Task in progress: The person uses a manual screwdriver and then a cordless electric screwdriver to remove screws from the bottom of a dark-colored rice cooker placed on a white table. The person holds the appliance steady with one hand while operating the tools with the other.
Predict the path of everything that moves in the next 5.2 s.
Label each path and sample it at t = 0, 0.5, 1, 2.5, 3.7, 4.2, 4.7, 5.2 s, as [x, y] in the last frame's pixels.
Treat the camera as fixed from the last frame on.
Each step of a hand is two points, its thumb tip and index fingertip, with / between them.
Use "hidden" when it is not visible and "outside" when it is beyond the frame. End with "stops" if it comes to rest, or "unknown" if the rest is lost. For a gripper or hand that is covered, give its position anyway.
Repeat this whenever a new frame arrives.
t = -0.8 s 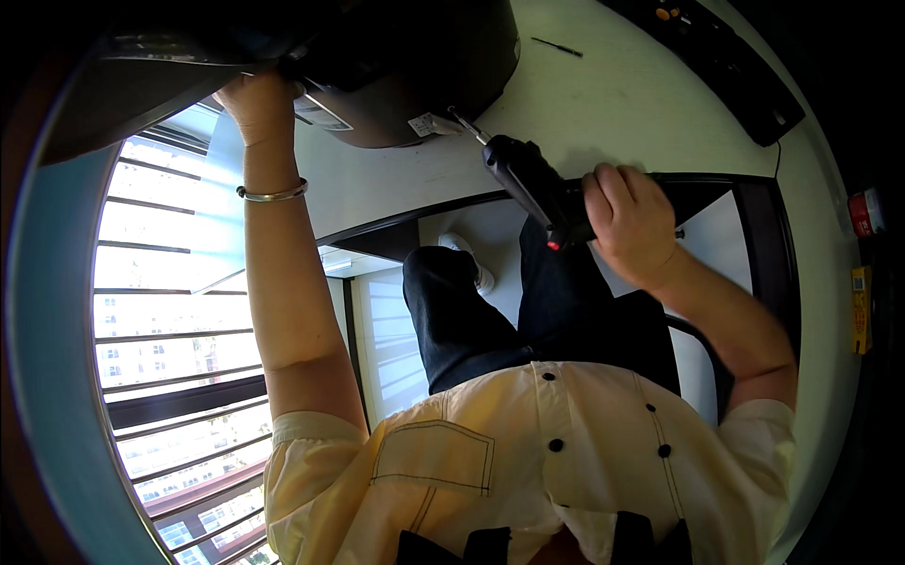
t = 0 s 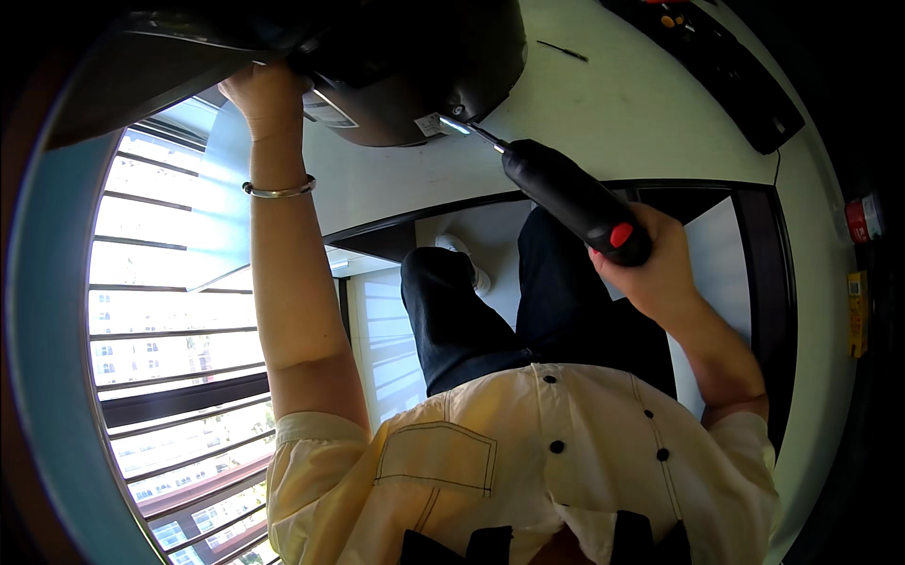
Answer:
black and red cordless electric screwdriver: [577, 199] [556, 191] [551, 190] [561, 191] [548, 194] [552, 191] [547, 194] [576, 163]
right hand: [595, 251]/[603, 224] [557, 248]/[565, 229] [553, 244]/[561, 227] [562, 249]/[573, 229] [604, 207]/[601, 188] [613, 190]/[611, 182] [604, 218]/[601, 185] [629, 159]/[621, 138]

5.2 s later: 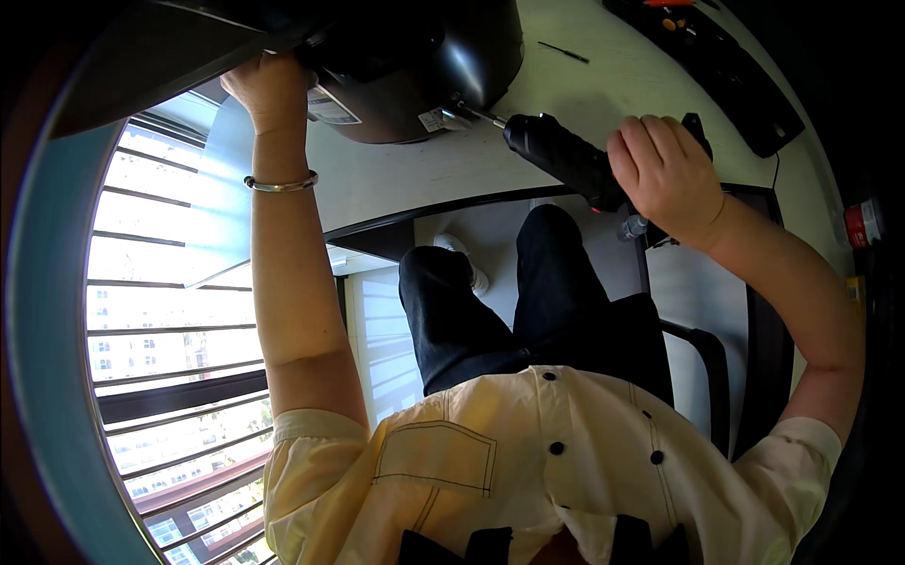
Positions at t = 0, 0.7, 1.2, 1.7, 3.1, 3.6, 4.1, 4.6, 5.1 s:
black and red cordless electric screwdriver: [578, 164] [570, 196] [557, 191] [556, 189] [557, 185] [544, 190] [582, 170] [568, 188] [555, 187]
right hand: [632, 161]/[624, 140] [561, 263]/[565, 245] [546, 258]/[548, 241] [548, 260]/[541, 220] [612, 195]/[611, 185] [601, 219]/[602, 197] [643, 180]/[632, 155] [569, 253]/[573, 229] [553, 252]/[554, 229]

